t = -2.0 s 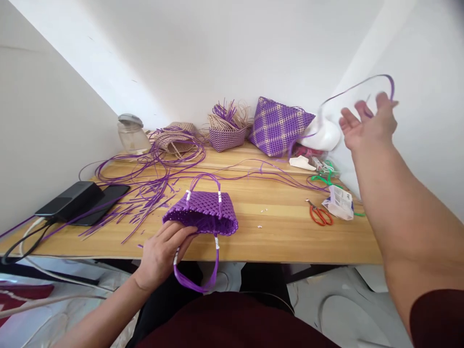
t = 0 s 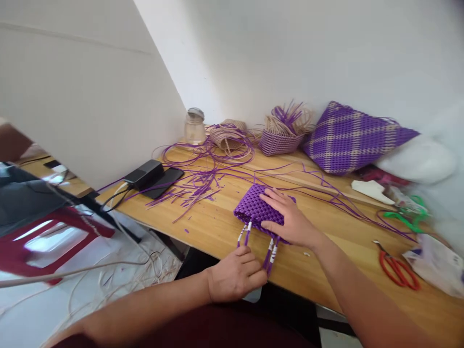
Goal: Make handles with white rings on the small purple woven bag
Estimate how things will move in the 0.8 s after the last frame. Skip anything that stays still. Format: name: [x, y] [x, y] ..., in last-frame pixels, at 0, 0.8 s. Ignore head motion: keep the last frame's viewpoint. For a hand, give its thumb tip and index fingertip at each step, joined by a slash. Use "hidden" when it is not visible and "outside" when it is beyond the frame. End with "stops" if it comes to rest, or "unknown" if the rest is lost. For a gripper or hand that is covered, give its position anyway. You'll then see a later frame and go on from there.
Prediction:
left hand: [259, 277]/[261, 280] [265, 267]/[271, 259]
right hand: [265, 217]/[261, 196] [302, 177]/[299, 176]

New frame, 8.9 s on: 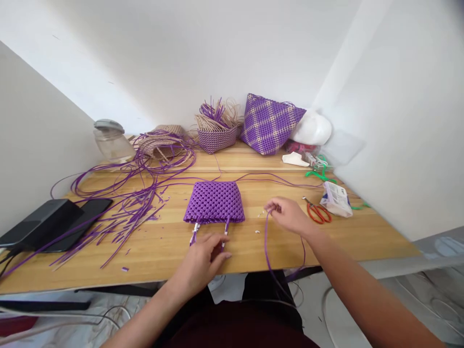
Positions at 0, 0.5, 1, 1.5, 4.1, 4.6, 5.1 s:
long purple plastic strand: [270, 266] [291, 234] [295, 228] [288, 261] [289, 255] [294, 301] [282, 327]
left hand: [226, 250]/[229, 240] [225, 253]/[232, 244] [223, 252]/[229, 238] [222, 238]/[223, 235] unknown
right hand: [271, 209]/[266, 210] [253, 164]/[254, 166] [269, 114]/[274, 117] [276, 180]/[278, 172] outside unknown

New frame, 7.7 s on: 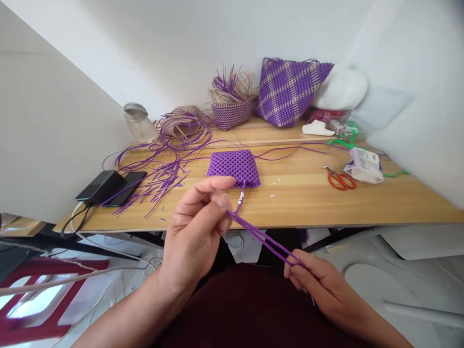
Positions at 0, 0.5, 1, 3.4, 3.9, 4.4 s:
long purple plastic strand: [265, 239] [262, 231] [279, 225] [274, 252] [253, 246] [259, 270]
left hand: [203, 192]/[204, 181] [213, 178]/[211, 170] [221, 190]/[222, 187] unknown
right hand: [292, 270]/[286, 278] [304, 265]/[310, 288] [334, 252]/[336, 270] [363, 304]/[369, 318] [349, 293]/[351, 303] [341, 290]/[340, 294]

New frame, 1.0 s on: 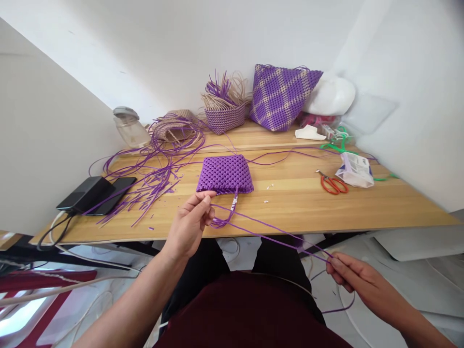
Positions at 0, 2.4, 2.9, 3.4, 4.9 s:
long purple plastic strand: [272, 233] [269, 259] [248, 253] [254, 278] [264, 233]
right hand: [328, 259]/[330, 278] [358, 312]/[364, 327] [344, 301]/[347, 311] [337, 297]/[335, 301] [295, 227]/[287, 227]

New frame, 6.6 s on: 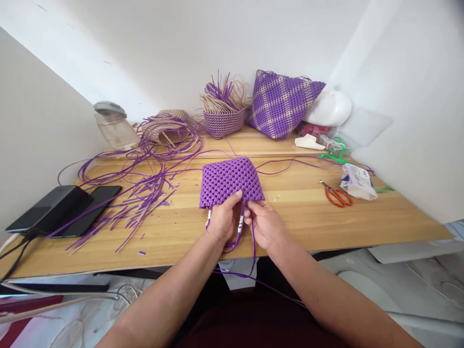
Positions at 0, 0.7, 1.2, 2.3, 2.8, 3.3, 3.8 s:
long purple plastic strand: [254, 261] [251, 263] [252, 263] [252, 261] [255, 259] [253, 260] [265, 257]
left hand: [243, 191]/[241, 196] [233, 188]/[235, 192] [235, 188]/[239, 193] [232, 189]/[236, 192] [233, 190]/[236, 194] [237, 188]/[240, 193] [247, 185]/[251, 191]
right hand: [244, 200]/[249, 201] [237, 201]/[244, 204] [240, 200]/[245, 202] [240, 201]/[245, 201] [241, 203]/[246, 203] [243, 195]/[248, 199] [255, 196]/[259, 199]

